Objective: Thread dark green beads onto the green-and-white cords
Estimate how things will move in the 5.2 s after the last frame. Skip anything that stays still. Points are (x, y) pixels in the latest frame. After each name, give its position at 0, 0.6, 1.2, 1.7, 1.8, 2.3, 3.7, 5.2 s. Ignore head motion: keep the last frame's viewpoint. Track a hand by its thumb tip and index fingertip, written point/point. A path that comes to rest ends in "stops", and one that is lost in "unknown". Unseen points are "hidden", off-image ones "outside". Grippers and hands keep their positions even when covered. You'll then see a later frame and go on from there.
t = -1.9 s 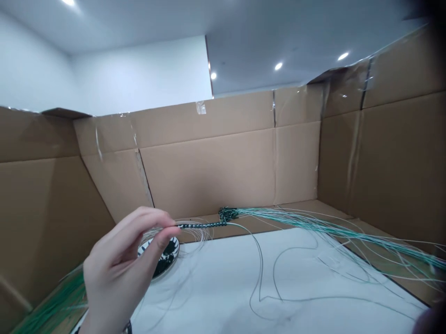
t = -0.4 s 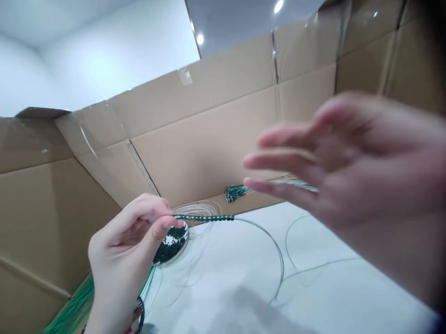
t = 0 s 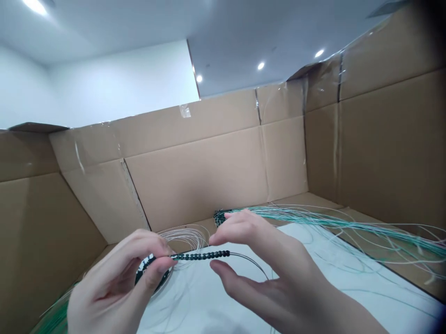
green-and-white cord strung with dark green beads: (202, 255) (203, 254) (197, 274) (195, 282) (196, 283) (200, 283) (207, 276) (198, 246)
left hand: (167, 252)/(168, 266) (173, 241)/(173, 258) (201, 277)/(209, 265) (193, 272)/(207, 277) (193, 273)/(207, 278) (198, 279)/(209, 285) (187, 271)/(198, 285) (180, 252)/(191, 255)
right hand: (218, 263)/(211, 257) (219, 257)/(218, 267) (217, 271)/(217, 280) (213, 285)/(208, 287) (217, 286)/(210, 289) (226, 278)/(217, 291) (233, 275)/(229, 282) (215, 250)/(226, 251)

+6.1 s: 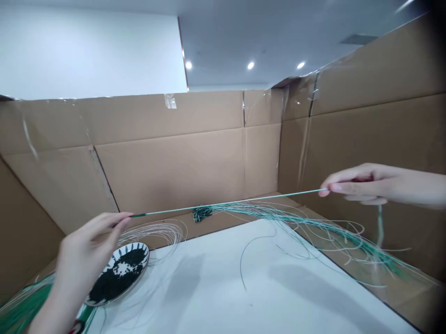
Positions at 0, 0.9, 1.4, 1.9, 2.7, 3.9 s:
right hand: (326, 185)/(316, 201) (249, 272)/(241, 265) outside outside outside outside

